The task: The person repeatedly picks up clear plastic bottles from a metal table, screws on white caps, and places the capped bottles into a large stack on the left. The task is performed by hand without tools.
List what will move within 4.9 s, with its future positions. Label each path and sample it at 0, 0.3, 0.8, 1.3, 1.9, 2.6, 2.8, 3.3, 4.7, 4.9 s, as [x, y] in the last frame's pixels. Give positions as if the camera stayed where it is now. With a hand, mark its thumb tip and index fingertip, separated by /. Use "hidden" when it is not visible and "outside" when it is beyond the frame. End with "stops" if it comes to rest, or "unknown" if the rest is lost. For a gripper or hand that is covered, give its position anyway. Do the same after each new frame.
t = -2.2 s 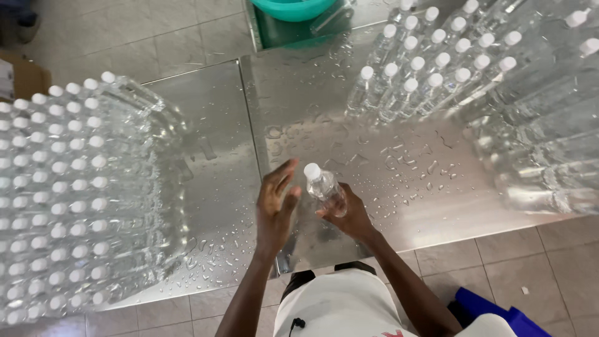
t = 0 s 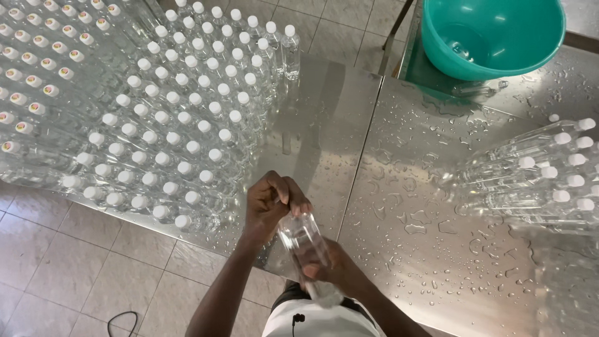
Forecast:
clear plastic bottle with white cap: [307, 251] [306, 247] [281, 220] [297, 82] [285, 67] stops
clear plastic bottle with white cap: [541, 196] [541, 196] [541, 196] [541, 196] [541, 196] [541, 196] [541, 196] [541, 196] [468, 269] [462, 269]
left hand: [294, 199]/[289, 203] [289, 204]/[288, 202] [265, 180]/[273, 166] [253, 254]/[260, 246] [258, 256]/[263, 250] [259, 270]/[263, 262] [259, 260]/[266, 254] [294, 255]/[316, 241] [415, 278]/[426, 274] [424, 268]/[427, 258]
right hand: [313, 251]/[296, 258] [297, 260]/[295, 244] [279, 243]/[277, 198] [282, 86]/[301, 70] [275, 88]/[305, 60] [281, 84]/[299, 50] [290, 89]/[314, 61] [479, 230]/[490, 226] [450, 262]/[433, 255] [443, 265]/[432, 256]

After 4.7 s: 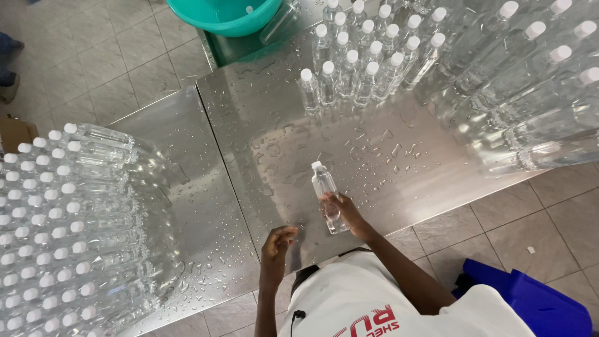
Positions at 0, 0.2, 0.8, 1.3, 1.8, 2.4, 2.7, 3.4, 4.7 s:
clear plastic bottle with white cap: [328, 197] [317, 203] [264, 231] [254, 255] [234, 271] [227, 279] [229, 280] [236, 254] [118, 164]
left hand: [286, 240]/[292, 230] [282, 229]/[285, 217] [286, 235]/[268, 212] [268, 266]/[255, 240] [251, 285]/[239, 258] [244, 294]/[238, 264] [243, 301]/[239, 267] [248, 260]/[238, 239] [195, 294]/[193, 282]
right hand: [326, 196]/[321, 197] [317, 205]/[315, 201] [293, 226]/[279, 208] [260, 235]/[258, 226] [243, 258]/[235, 251] [231, 263]/[226, 256] [234, 265]/[233, 253] [257, 229]/[266, 241] [98, 158]/[108, 147]

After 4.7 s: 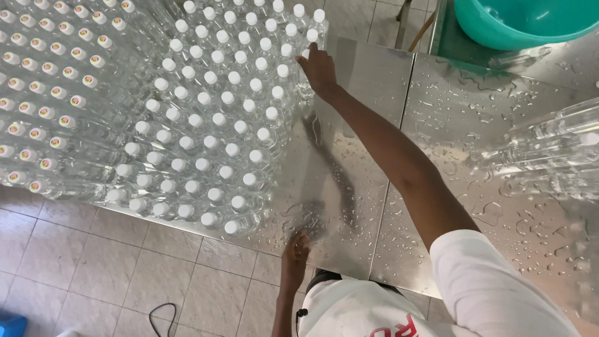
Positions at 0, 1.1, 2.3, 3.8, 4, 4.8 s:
clear plastic bottle with white cap: hidden [536, 160] [469, 249] [424, 298] [419, 300] [371, 219]
left hand: [307, 245]/[305, 231] [397, 250]/[393, 235] [461, 265]/[460, 229] [433, 334]/[440, 303] [423, 323]/[429, 313] [380, 227]/[375, 200]
right hand: [295, 57]/[309, 54] [534, 148]/[542, 144] [514, 252]/[503, 231] [473, 326]/[478, 292] [466, 318]/[470, 293] [399, 211]/[397, 200]

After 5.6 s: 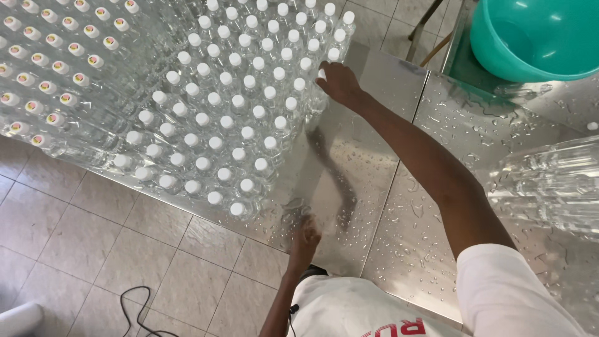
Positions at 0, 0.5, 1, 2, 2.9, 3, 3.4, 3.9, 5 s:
clear plastic bottle with white cap: [577, 194] [577, 194] [577, 194] [548, 271] [452, 263] [453, 264] [463, 264] [465, 262] [421, 279]
left hand: [320, 235]/[311, 218] [322, 231]/[317, 212] [335, 230]/[347, 210] [507, 293]/[479, 231] [453, 275]/[438, 259] [452, 277]/[438, 260] [461, 282]/[447, 257] [464, 290]/[447, 239] [407, 297]/[411, 257]
right hand: [318, 79]/[322, 71] [324, 88]/[336, 63] [487, 217]/[485, 206] [545, 256]/[537, 244] [503, 278]/[494, 268] [502, 276]/[493, 265] [499, 276]/[490, 264] [521, 283]/[516, 266] [444, 284]/[447, 268]

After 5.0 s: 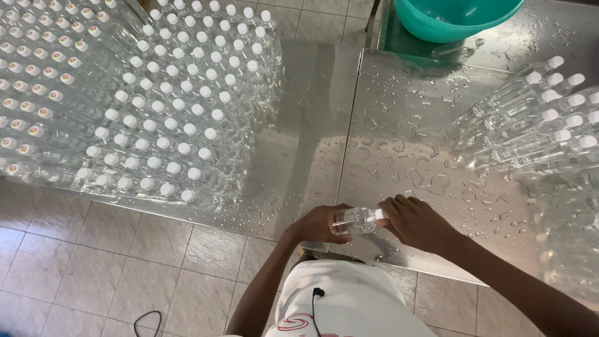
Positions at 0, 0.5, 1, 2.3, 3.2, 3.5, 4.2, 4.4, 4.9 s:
clear plastic bottle with white cap: [354, 222] [351, 240] [357, 235] [346, 215] [258, 109] stops
clear plastic bottle with white cap: [525, 147] [525, 147] [525, 147] [525, 147] [525, 147] [525, 147] [525, 147] [525, 147] [512, 157]
left hand: [351, 244]/[354, 210] [351, 259]/[367, 235] [356, 251]/[372, 229] [339, 229]/[339, 208] [278, 210]/[267, 192] [283, 219]/[277, 206] [304, 218]/[305, 207] [322, 219]/[322, 209] [377, 236]/[374, 226]
right hand: [380, 224]/[384, 212] [385, 245]/[394, 224] [389, 227]/[399, 213] [366, 194]/[379, 209] [253, 100]/[262, 95] [248, 93]/[258, 89] [380, 149]/[383, 138] [487, 153]/[488, 149] [526, 145]/[543, 142]

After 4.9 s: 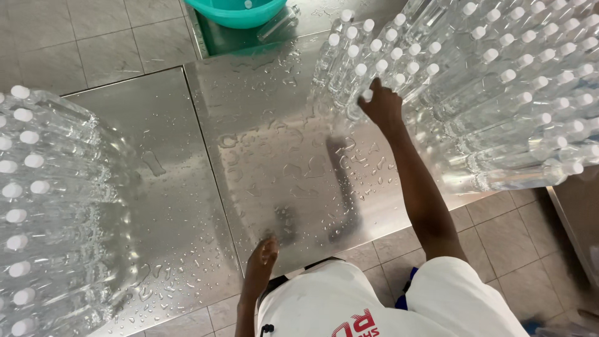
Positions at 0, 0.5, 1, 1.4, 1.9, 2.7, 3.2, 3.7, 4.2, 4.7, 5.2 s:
clear plastic bottle with white cap: [359, 109] [310, 200] [285, 215] [285, 217] [270, 207] [247, 250] [253, 244] [271, 243] [269, 270] [261, 292] [242, 248]
left hand: [276, 249]/[273, 237] [318, 227]/[288, 186] [301, 218]/[285, 214] [301, 221]/[284, 217] [294, 224]/[266, 202] [264, 265]/[249, 231] [263, 262]/[251, 227] [275, 264]/[264, 231] [267, 301]/[268, 250] [257, 302]/[279, 284] [245, 260]/[234, 237]
right hand: [360, 96]/[372, 87] [324, 186]/[321, 173] [336, 181]/[331, 175] [336, 194]/[332, 191] [323, 193]/[319, 190] [265, 249]/[256, 235] [276, 244]/[267, 219] [289, 234]/[302, 226] [298, 257]/[300, 237] [289, 287]/[293, 258] [261, 218]/[278, 228]

